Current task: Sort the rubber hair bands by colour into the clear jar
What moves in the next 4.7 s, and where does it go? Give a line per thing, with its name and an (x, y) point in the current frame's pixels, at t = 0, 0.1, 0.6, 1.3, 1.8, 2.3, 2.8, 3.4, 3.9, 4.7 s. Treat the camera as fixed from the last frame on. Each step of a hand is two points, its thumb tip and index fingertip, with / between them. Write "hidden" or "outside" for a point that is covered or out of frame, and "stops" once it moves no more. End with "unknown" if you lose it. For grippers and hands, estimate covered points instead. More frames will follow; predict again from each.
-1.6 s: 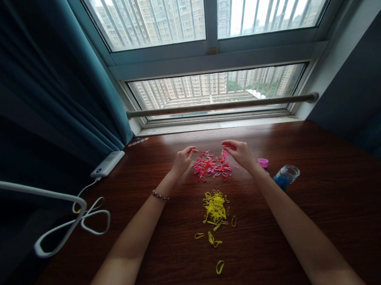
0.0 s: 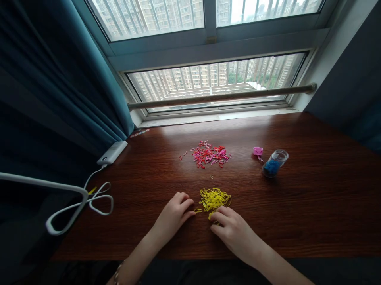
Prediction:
pile of yellow hair bands: (214, 199) (213, 200) (214, 202) (217, 202) (224, 198) (223, 199) (227, 195) stops
small bunch of yellow hair bands: hidden hidden hidden hidden hidden hidden hidden (243, 186) (291, 144) (276, 151)
left hand: (194, 210)/(195, 204) (196, 208)/(199, 208) (209, 209)/(207, 191) (211, 216)/(205, 197) (218, 207)/(221, 192) (206, 208)/(204, 192) (225, 203)/(228, 194) (223, 194)/(227, 188) stops
right hand: (212, 229)/(213, 231) (216, 221)/(216, 226) (222, 218)/(220, 194) (209, 177)/(208, 179) (211, 171)/(208, 170) (225, 185)/(224, 186) (232, 202)/(227, 195) (246, 186)/(244, 186) (294, 147)/(294, 146) (282, 151)/(279, 149)

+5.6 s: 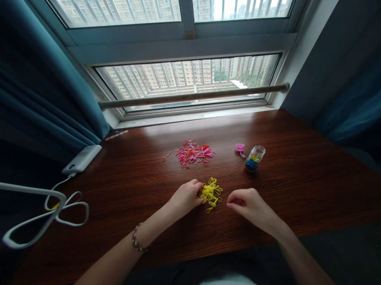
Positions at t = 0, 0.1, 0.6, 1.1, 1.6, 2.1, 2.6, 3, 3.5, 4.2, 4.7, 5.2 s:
clump of yellow hair bands: hidden hidden (207, 187) (214, 180) (212, 179) (216, 176) (220, 172) (220, 173) (223, 173) (229, 160) (262, 141) (259, 152)
left hand: (202, 200)/(204, 190) (202, 198)/(208, 183) (207, 189)/(211, 188) (215, 186)/(218, 182) (214, 185)/(220, 175) (210, 181)/(213, 179) (214, 176)/(215, 177) (224, 172)/(228, 179) (225, 174)/(227, 173) (228, 159)/(227, 157) (262, 140)/(262, 140) (259, 147)/(263, 147)
right hand: (230, 204)/(229, 208) (230, 206)/(229, 210) (230, 205)/(229, 209) (211, 188)/(208, 177) (216, 181)/(215, 180) (222, 178)/(222, 176) (228, 173)/(228, 172) (223, 177)/(222, 178) (227, 176)/(226, 179) (234, 175)/(236, 169) (229, 184)/(229, 185) (229, 185)/(228, 186)

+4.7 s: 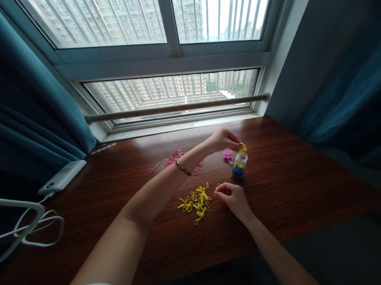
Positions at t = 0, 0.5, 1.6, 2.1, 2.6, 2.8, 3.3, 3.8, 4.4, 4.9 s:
clump of yellow hair bands: (243, 148) (243, 159) (242, 161) stops
left hand: (242, 148)/(243, 147) (242, 154)/(245, 154) (242, 154)/(245, 154) (240, 155)/(242, 157) (246, 154)/(246, 155) (244, 154)/(246, 153) (200, 186)/(201, 185) (182, 204)/(182, 203) (187, 210)/(187, 197) (195, 202)/(196, 199)
right hand: (216, 193)/(216, 194) (216, 194)/(215, 194) (216, 194)/(215, 195) (216, 194)/(215, 195) (216, 194)/(215, 195) (216, 194)/(216, 195) (253, 186)/(255, 180) (251, 188)/(250, 188) (217, 185)/(215, 184) (201, 197)/(202, 198)

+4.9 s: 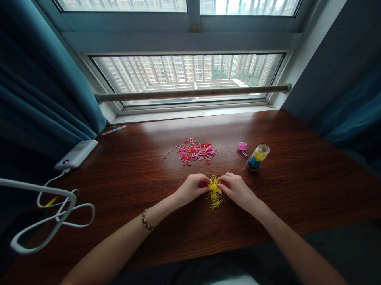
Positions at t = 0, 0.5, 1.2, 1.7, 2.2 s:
left hand: (211, 189)/(211, 187) (211, 186)/(212, 183) (213, 177)/(220, 182) (214, 180)/(213, 180) (213, 180)/(216, 184)
right hand: (217, 186)/(217, 186) (222, 186)/(219, 187) (219, 182)/(215, 182) (213, 188)/(214, 174) (217, 184)/(216, 184)

